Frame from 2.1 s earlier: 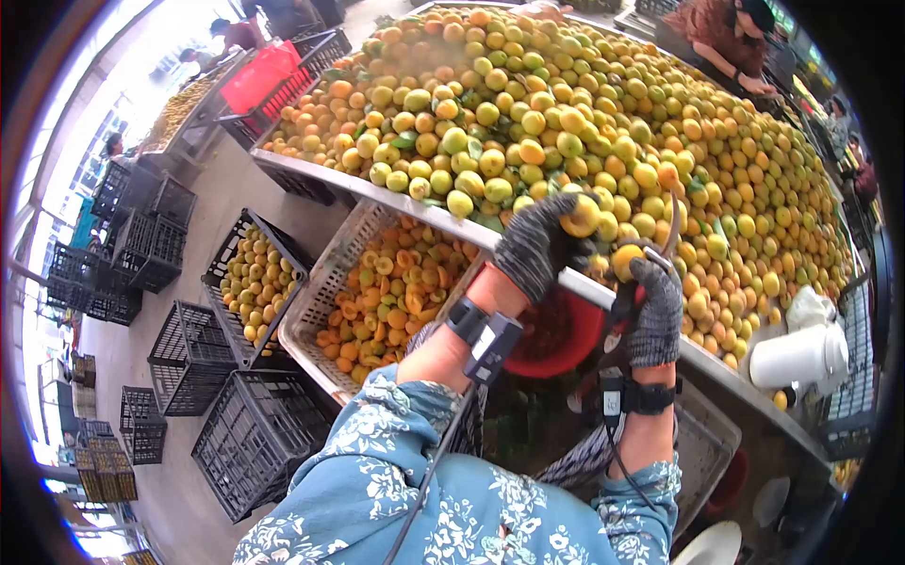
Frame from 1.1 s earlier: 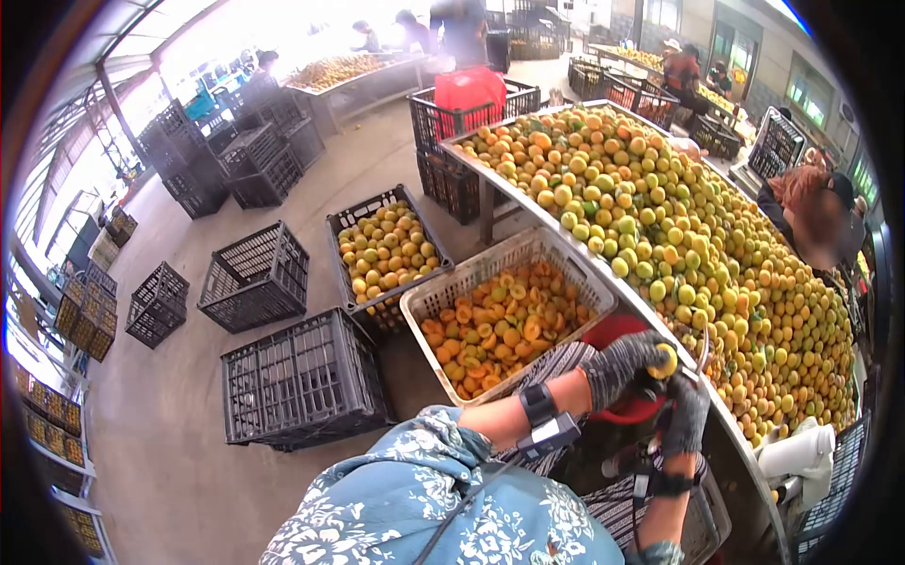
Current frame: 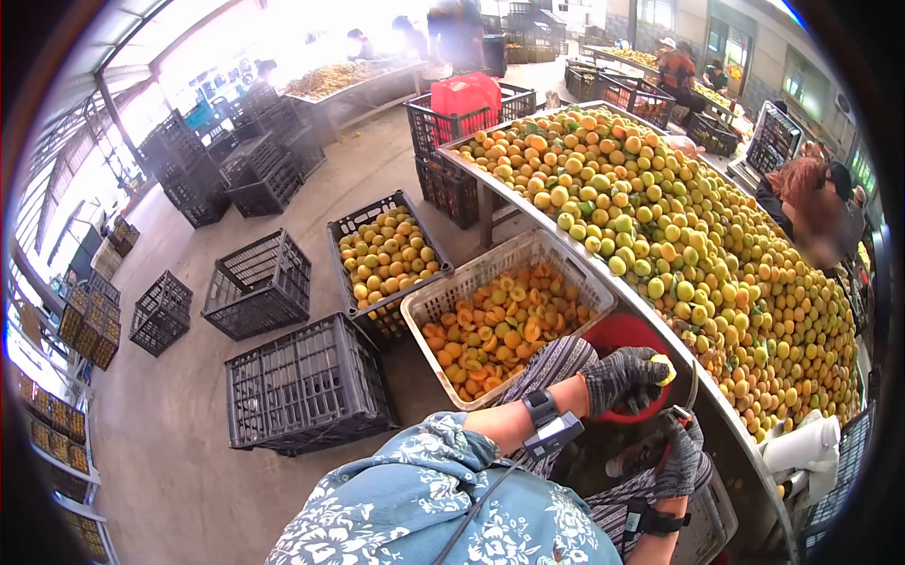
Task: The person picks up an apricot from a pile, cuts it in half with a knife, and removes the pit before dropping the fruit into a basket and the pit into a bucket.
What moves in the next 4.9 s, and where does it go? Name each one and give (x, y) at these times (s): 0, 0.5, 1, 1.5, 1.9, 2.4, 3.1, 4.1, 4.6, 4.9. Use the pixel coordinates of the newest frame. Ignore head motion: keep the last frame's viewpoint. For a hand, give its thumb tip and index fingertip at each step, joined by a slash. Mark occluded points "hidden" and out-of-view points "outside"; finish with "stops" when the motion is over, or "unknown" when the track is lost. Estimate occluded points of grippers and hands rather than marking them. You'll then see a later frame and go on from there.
curved knife with red handle: (690, 404) (674, 448) (702, 471) (722, 507) (715, 488) (702, 463) (673, 402) (653, 388) (663, 383) (655, 373)
yellow apricot: (662, 370) (674, 388) (698, 416) (700, 432) (710, 467) (708, 431) (684, 387) (660, 372) (669, 361) (658, 358)
left hand: (667, 366)/(664, 373) (675, 371)/(677, 386) (703, 406)/(702, 417) (702, 426)/(704, 430) (713, 467)/(714, 464) (702, 451)/(716, 425) (687, 397)/(685, 395) (662, 387)/(662, 373) (671, 380)/(672, 360) (663, 377)/(662, 362)
right hand: (668, 419)/(669, 412) (659, 455)/(660, 447) (685, 477)/(687, 470) (705, 506)/(708, 499) (693, 496)/(701, 484) (693, 465)/(701, 460) (676, 405)/(679, 401) (648, 401)/(653, 394) (660, 387)/(665, 376) (656, 378)/(660, 375)

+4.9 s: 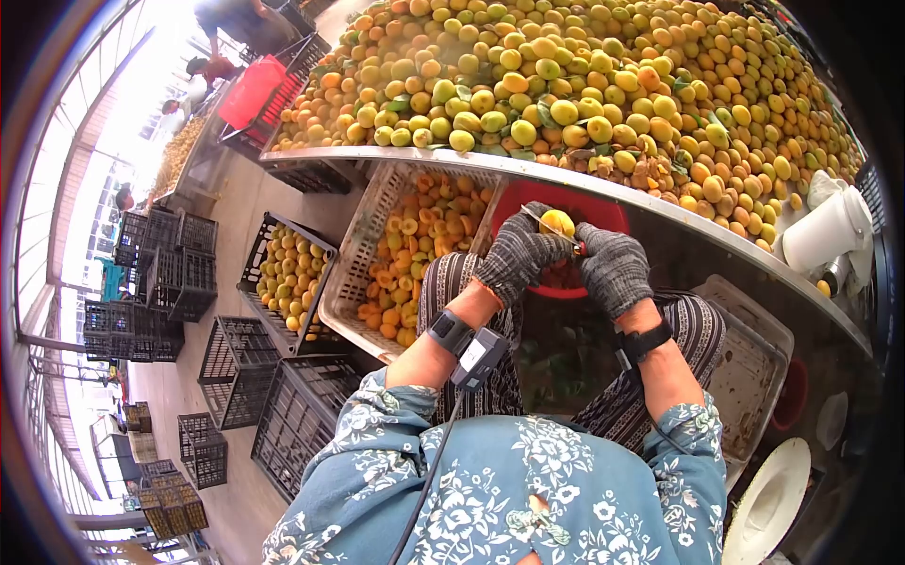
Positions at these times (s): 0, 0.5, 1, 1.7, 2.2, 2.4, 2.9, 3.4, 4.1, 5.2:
curved knife with red handle: (570, 242) (528, 233) (397, 248) (601, 303) (683, 462) (674, 477) (655, 501) (661, 496) hidden (756, 386)
yellow apricot: (556, 226) (503, 220) (366, 252) (568, 292) (691, 456) (685, 468) (667, 494) (680, 495) hidden (678, 319)
left hand: (576, 248)/(566, 227) (522, 237)/(512, 219) (381, 258)/(375, 248) (577, 324)/(570, 280) (680, 473)/(693, 454) (678, 486)/(684, 468) (651, 516)/(657, 489) (667, 517)/(672, 496) (651, 495)/(657, 483) (702, 282)/(695, 318)
right hand: (574, 248)/(579, 239) (525, 237)/(529, 231) (409, 245)/(409, 240) (565, 296)/(566, 280) (678, 460)/(682, 452) (671, 468)/(674, 461) (639, 495)/(650, 488) (642, 490)/(651, 484) (656, 482)/(662, 475) (719, 387)/(727, 367)

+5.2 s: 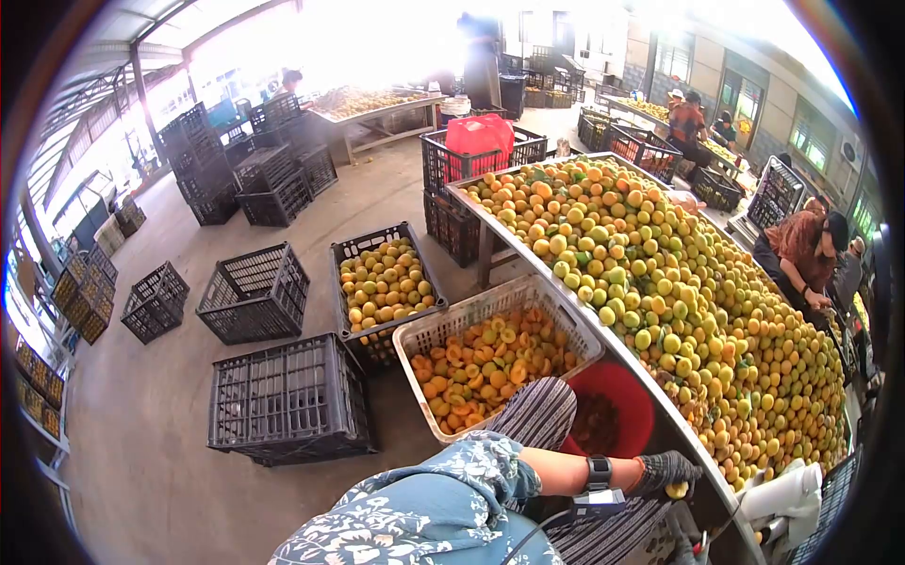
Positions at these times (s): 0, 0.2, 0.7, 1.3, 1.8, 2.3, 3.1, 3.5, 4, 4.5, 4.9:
curved knife with red handle: (706, 541) (710, 474) (711, 355) (726, 346) (742, 351) (733, 351) (729, 359) (723, 363) (720, 370) (695, 365) (686, 364)
yellow apricot: (677, 489) (686, 424) (665, 359) (663, 350) (670, 373) (671, 381) (668, 385) (669, 387) (670, 393) (665, 370) (666, 370)
left hand: (702, 472)/(688, 491) (701, 396)/(697, 418) (668, 364)/(675, 345) (666, 364)/(668, 343) (675, 391)/(678, 366) (679, 400)/(681, 375) (669, 405)/(678, 382) (673, 398)/(681, 380) (671, 391)/(680, 383) (666, 382)/(665, 364) (660, 382)/(659, 364)
right hand: (683, 536)/(692, 527) (687, 471)/(692, 466) (690, 354)/(687, 359) (716, 341)/(709, 342) (730, 341)/(723, 337) (709, 343)/(710, 339) (718, 351)/(709, 348) (712, 354)/(704, 354) (708, 360)/(703, 362) (681, 365)/(680, 366) (666, 366)/(668, 367)

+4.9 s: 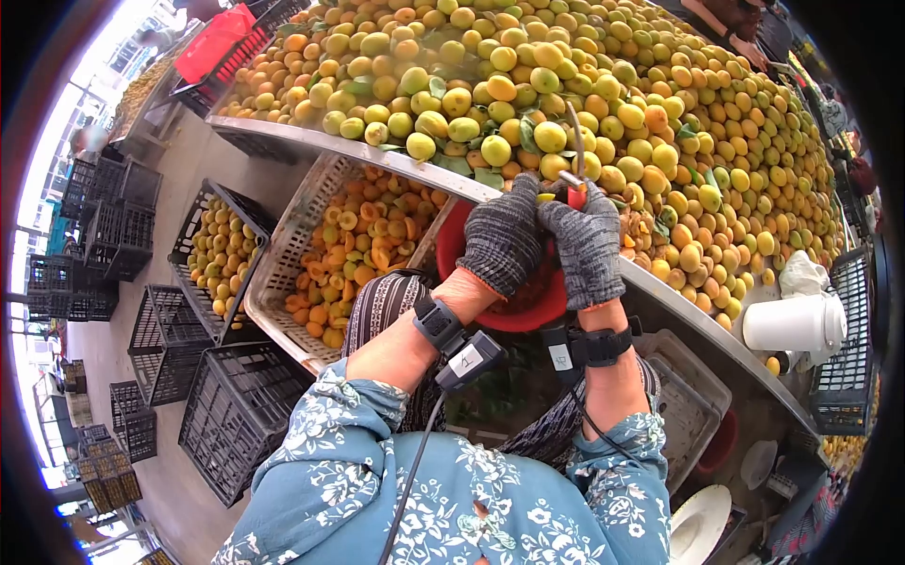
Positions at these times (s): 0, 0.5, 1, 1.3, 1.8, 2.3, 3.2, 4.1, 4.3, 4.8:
curved knife with red handle: (578, 181) (583, 191) (650, 180) (667, 183) (693, 185) (680, 169) (583, 147) (612, 149) (622, 145) (634, 139)
yellow apricot: (546, 201) (510, 200) (494, 196) (383, 198) hidden hidden hidden hidden hidden hidden
pale orange apricot: hidden hidden hidden hidden hidden (498, 86) (549, 105) (530, 162) stops
orange-yellow apricot: hidden hidden hidden hidden hidden hidden hidden (503, 58) (506, 55) (560, 52)
left hand: (545, 220)/(531, 192) (520, 217)/(513, 189) (480, 182)/(506, 163) (386, 172)/(395, 164) (502, 93)/(498, 85) (515, 99)/(497, 71) (554, 105)/(555, 81) (504, 69)/(486, 48) (519, 69)/(499, 41) (576, 78)/(558, 43)
right hand: (538, 200)/(546, 195) (556, 219)/(559, 208) (614, 184)/(615, 180) (631, 180)/(633, 179) (658, 178)/(661, 177) (647, 170)/(649, 169) (583, 156)/(567, 154) (614, 151)/(599, 155) (621, 148)/(605, 153) (634, 141)/(623, 144)

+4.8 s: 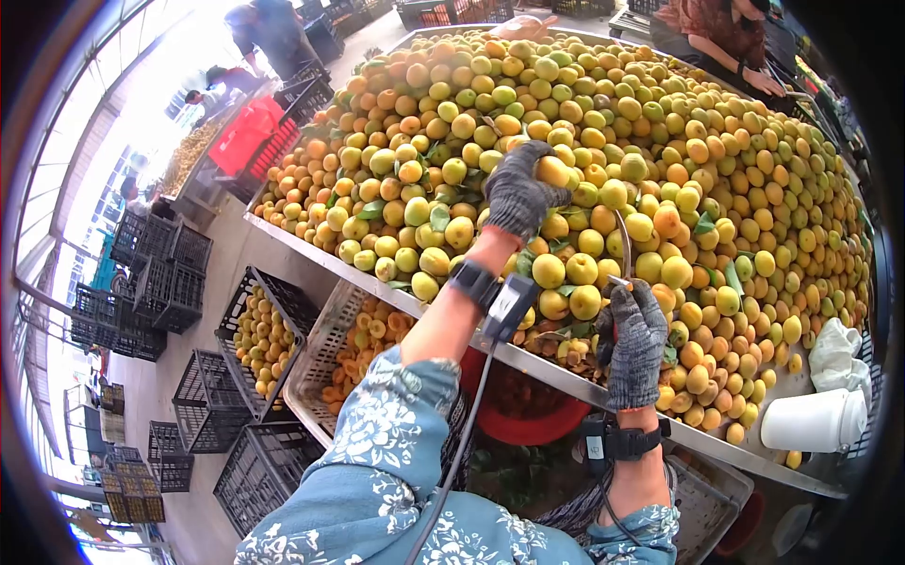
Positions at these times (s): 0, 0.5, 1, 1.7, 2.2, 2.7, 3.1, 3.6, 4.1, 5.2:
curved knife with red handle: (625, 280) (583, 288) (559, 304) (564, 299) (574, 295) (587, 293) (577, 298) (592, 297) (584, 298) (570, 299)
orange-yellow apricot: (553, 171) (543, 241) (522, 250) (546, 276) (561, 267) (576, 272) (569, 260) (586, 278) (581, 270) (549, 251)
left hand: (572, 200)/(551, 159) (553, 259)/(550, 210) (544, 266)/(541, 234) (553, 284)/(570, 249) (561, 294)/(561, 250) (568, 299)/(580, 261) (555, 258)/(567, 245) (577, 270)/(593, 262) (560, 278)/(574, 246) (534, 233)/(564, 234)
right hand: (624, 285)/(613, 286) (578, 296)/(574, 289) (554, 316)/(547, 314) (556, 314)/(552, 307) (563, 306)/(558, 292) (576, 306)/(568, 300) (569, 310)/(557, 307) (579, 311)/(573, 300) (577, 308)/(568, 302) (562, 312)/(561, 306)

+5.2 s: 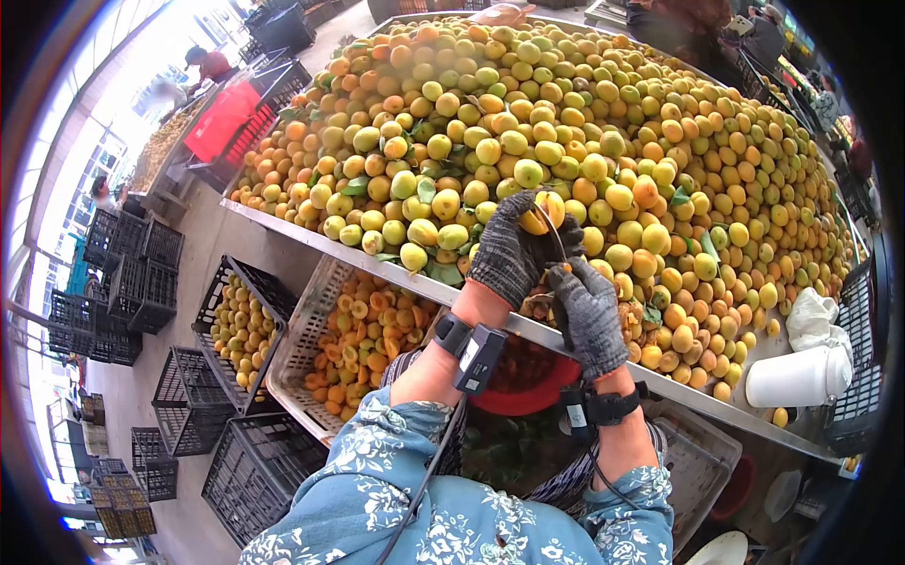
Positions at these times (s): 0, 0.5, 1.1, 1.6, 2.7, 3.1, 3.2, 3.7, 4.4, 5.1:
curved knife with red handle: (563, 258) (636, 230) (624, 231) (617, 236) (648, 238) (707, 237) (708, 239) (735, 242) (740, 249) (697, 238)
orange-yellow apricot: (542, 213) (593, 240) hidden hidden (562, 229) (588, 251) (590, 253) (602, 271) (613, 284) (605, 290)
left hand: (527, 197)/(555, 198) (568, 240)/(588, 215) (595, 250)/(603, 228) (592, 262)/(605, 256) (564, 242)/(568, 208) (594, 259)/(597, 236) (596, 262)/(599, 239) (611, 311)/(614, 251) (628, 323)/(631, 272) (625, 324)/(632, 276)
right hand: (556, 270)/(553, 267) (615, 245)/(609, 234) (602, 248)/(595, 237) (595, 256)/(592, 246) (629, 244)/(633, 245) (678, 231)/(671, 240) (681, 233)/(672, 242) (716, 237)/(703, 241) (716, 232)/(694, 232) (654, 232)/(653, 231)

